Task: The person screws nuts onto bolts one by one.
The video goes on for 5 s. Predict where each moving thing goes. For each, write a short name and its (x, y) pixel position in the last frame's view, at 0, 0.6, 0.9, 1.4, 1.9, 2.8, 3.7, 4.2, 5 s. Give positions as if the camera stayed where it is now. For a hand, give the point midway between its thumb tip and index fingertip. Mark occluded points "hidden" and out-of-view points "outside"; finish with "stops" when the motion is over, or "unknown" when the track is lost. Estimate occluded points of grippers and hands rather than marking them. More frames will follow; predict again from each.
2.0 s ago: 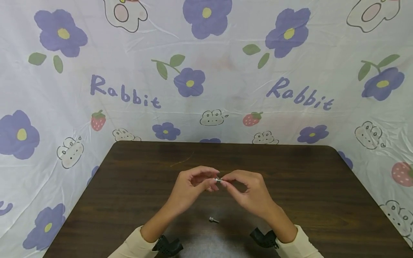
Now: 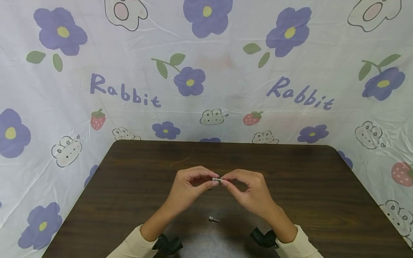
silver bolt with nut: (217, 179) (217, 180) (217, 179) (217, 179) (217, 181) (214, 202) (213, 207) stops
left hand: (219, 176) (217, 173) (219, 174) (218, 174) (216, 177) (215, 195) (213, 200) (213, 200) (203, 184)
right hand: (223, 178) (223, 178) (224, 178) (224, 178) (221, 179) (220, 197) (218, 201) (218, 201) (220, 187)

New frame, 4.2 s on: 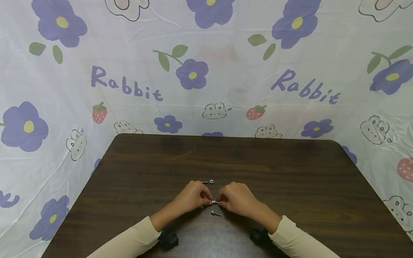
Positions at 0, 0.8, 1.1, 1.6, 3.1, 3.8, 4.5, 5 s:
silver bolt: (205, 182) (205, 182) (205, 182) (204, 183) (200, 183) (201, 184) (209, 176) (217, 176)
silver hex nut: (212, 181) (212, 181) (212, 181) (212, 181) (212, 182) (212, 179) (220, 172) (222, 175)
left hand: (215, 195) (206, 179) (204, 178) (206, 178) (201, 179) (202, 179) (210, 172) (216, 171)
right hand: (221, 196) (223, 182) (221, 179) (215, 177) (214, 180) (215, 174) (222, 169) (222, 172)

